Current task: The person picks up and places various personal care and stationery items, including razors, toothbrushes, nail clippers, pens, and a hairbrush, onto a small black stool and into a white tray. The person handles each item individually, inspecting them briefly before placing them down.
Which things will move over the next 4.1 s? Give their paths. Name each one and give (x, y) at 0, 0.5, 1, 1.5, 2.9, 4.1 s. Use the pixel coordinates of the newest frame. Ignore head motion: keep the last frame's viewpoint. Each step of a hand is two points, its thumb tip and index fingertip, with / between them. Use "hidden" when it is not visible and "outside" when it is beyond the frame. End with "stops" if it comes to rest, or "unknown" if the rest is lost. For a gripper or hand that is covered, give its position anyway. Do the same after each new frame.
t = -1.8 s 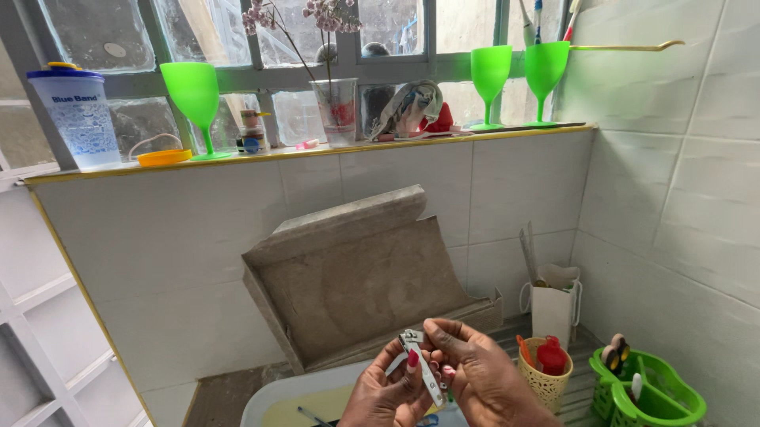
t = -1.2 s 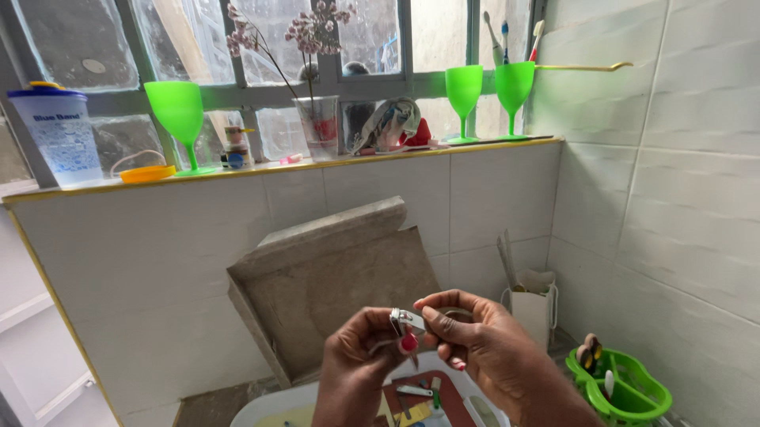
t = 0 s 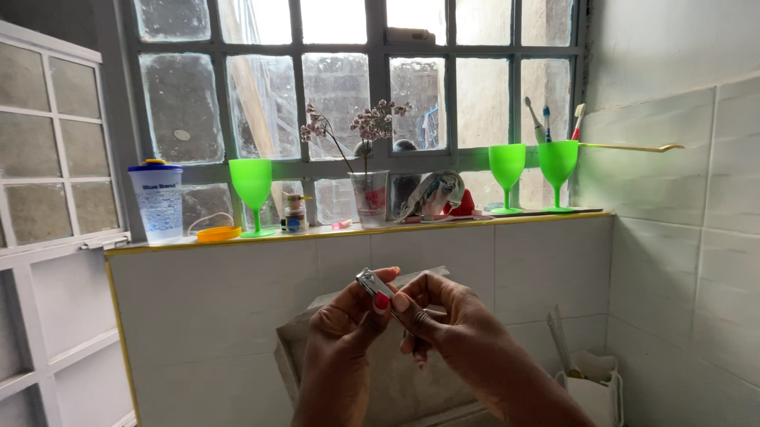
silver nail clipper: (378, 288) (412, 317) (418, 343) (434, 393) outside hidden
silver nail clipper: outside outside outside outside (446, 351) (457, 318)
left hand: (390, 301)/(394, 277) (409, 315)/(419, 297) (416, 340)/(419, 328) (434, 388)/(438, 382) outside (410, 293)/(422, 283)
right hand: (395, 298)/(397, 310) (423, 317)/(420, 331) (451, 355)/(445, 371) outside (453, 362)/(441, 362) (470, 330)/(456, 321)

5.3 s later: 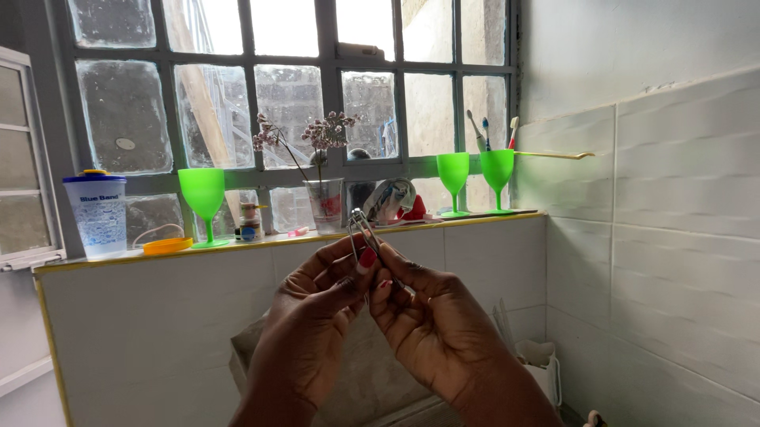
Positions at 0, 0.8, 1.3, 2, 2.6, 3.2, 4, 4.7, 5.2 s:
silver nail clipper: (367, 241) (379, 279) (374, 287) (393, 303) (349, 374) outside outside outside outside
left hand: (362, 271)/(362, 241) (381, 289)/(363, 278) (375, 290)/(359, 276) (398, 307)/(407, 299) (357, 376)/(349, 373) outside outside outside outside
right hand: (395, 254)/(381, 250) (381, 306)/(369, 299) (384, 297)/(381, 293) (407, 328)/(402, 307) (358, 415)/(355, 384) outside outside outside outside

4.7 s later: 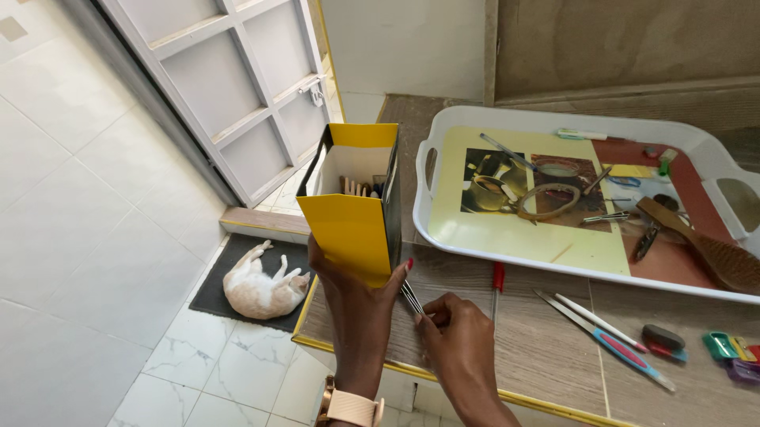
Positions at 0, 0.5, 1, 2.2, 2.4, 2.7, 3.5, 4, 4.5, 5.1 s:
silver nail clipper: (412, 301) (433, 299) (433, 299) (433, 299) (433, 299) (433, 299) (433, 299) (433, 299) (433, 299) hidden
yellow and black cardboard box: (354, 208) (363, 215) (363, 215) (320, 106) (330, 109) (341, 110) (386, 202) (372, 223) (368, 231) (360, 196)
left hand: (407, 265)/(317, 229) (334, 223)/(253, 184) (383, 150)/(343, 130) (263, 116)/(263, 85) (277, 95)/(268, 77) (289, 91)/(281, 77) (347, 153)/(344, 145) (346, 166)/(335, 159) (343, 169)/(338, 161) outside
right hand: (419, 318)/(426, 313) (450, 288)/(450, 277) (389, 148)/(432, 116) (356, 44)/(339, 36) (350, 66)/(349, 43) (355, 72)/(358, 40) (401, 108)/(405, 131) (400, 128)/(395, 145) (393, 138)/(390, 152) outside

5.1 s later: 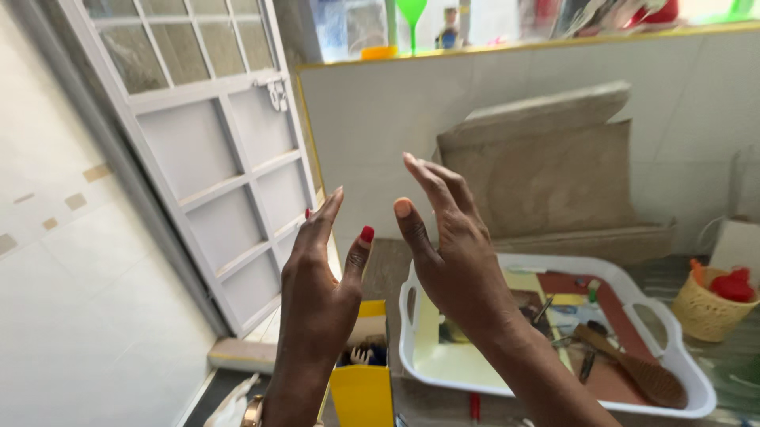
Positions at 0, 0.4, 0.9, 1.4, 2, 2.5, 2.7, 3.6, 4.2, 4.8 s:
silver nail clipper: (563, 342) (563, 342) (563, 342) (563, 342) (563, 342) (551, 329) (564, 271) outside outside outside
left hand: (371, 236)/(335, 195) (511, 151)/(459, 81) (662, 98)/(630, 28) (627, 143)/(600, 96) (539, 336)/(539, 327) (535, 332)/(544, 328) (553, 262)/(551, 255) outside outside outside
right hand: (399, 209)/(412, 163) (570, 93)/outside outside (690, 108)/(691, 66) (568, 332)/(557, 317) (558, 342)/(550, 329) (562, 254)/(561, 253) outside outside outside

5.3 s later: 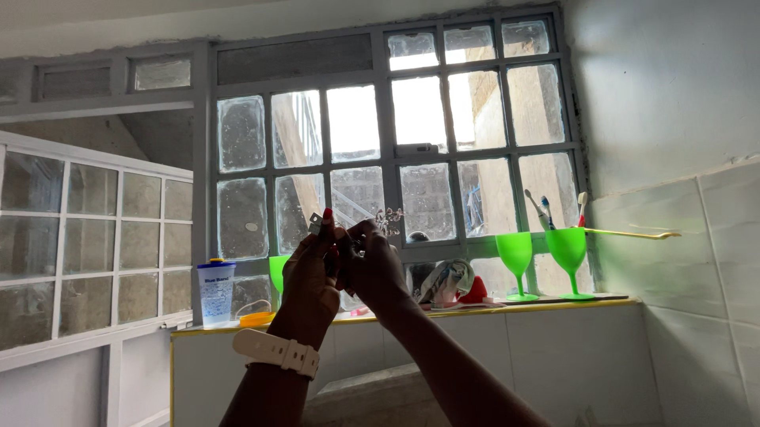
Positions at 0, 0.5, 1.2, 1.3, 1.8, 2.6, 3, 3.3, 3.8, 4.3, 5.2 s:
silver nail clipper: (329, 230) (341, 239) (357, 303) (360, 310) (337, 375) outside outside outside outside hidden hidden
left hand: (327, 231)/(326, 236) (343, 255)/(341, 243) (332, 314)/(331, 302) (332, 326)/(330, 314) (321, 385)/(322, 378) outside outside outside outside outside outside
right hand: (340, 233)/(342, 240) (361, 238)/(356, 256) (358, 300)/(354, 303) (359, 310)/(349, 309) (342, 347)/(328, 351) outside outside outside outside outside outside

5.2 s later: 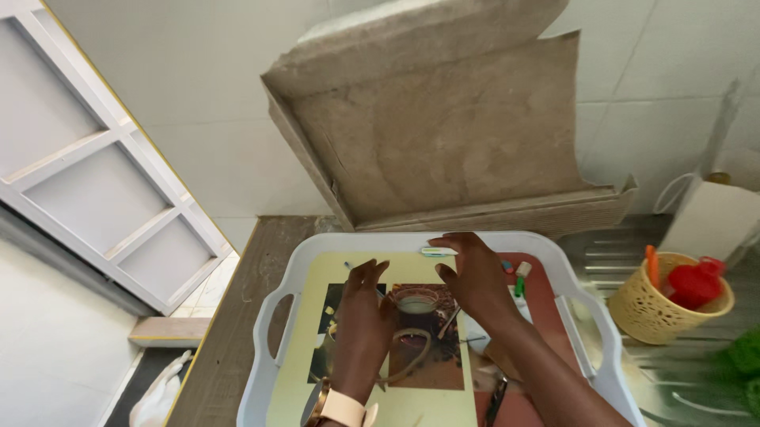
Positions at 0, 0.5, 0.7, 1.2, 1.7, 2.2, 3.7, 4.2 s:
white pen with teal-green cap: (443, 251) (443, 251) (443, 251) (449, 254) (434, 263) (411, 189) hidden hidden
left hand: (388, 299)/(382, 261) (404, 290)/(394, 250) (408, 291)/(402, 263) (388, 283)/(374, 265) (406, 278)/(401, 257) (388, 229)/(387, 223) unknown
right hand: (440, 268)/(435, 241) (417, 286)/(414, 252) (418, 292)/(407, 270) (433, 278)/(423, 255) (426, 271)/(422, 258) (421, 177)/(423, 178) unknown

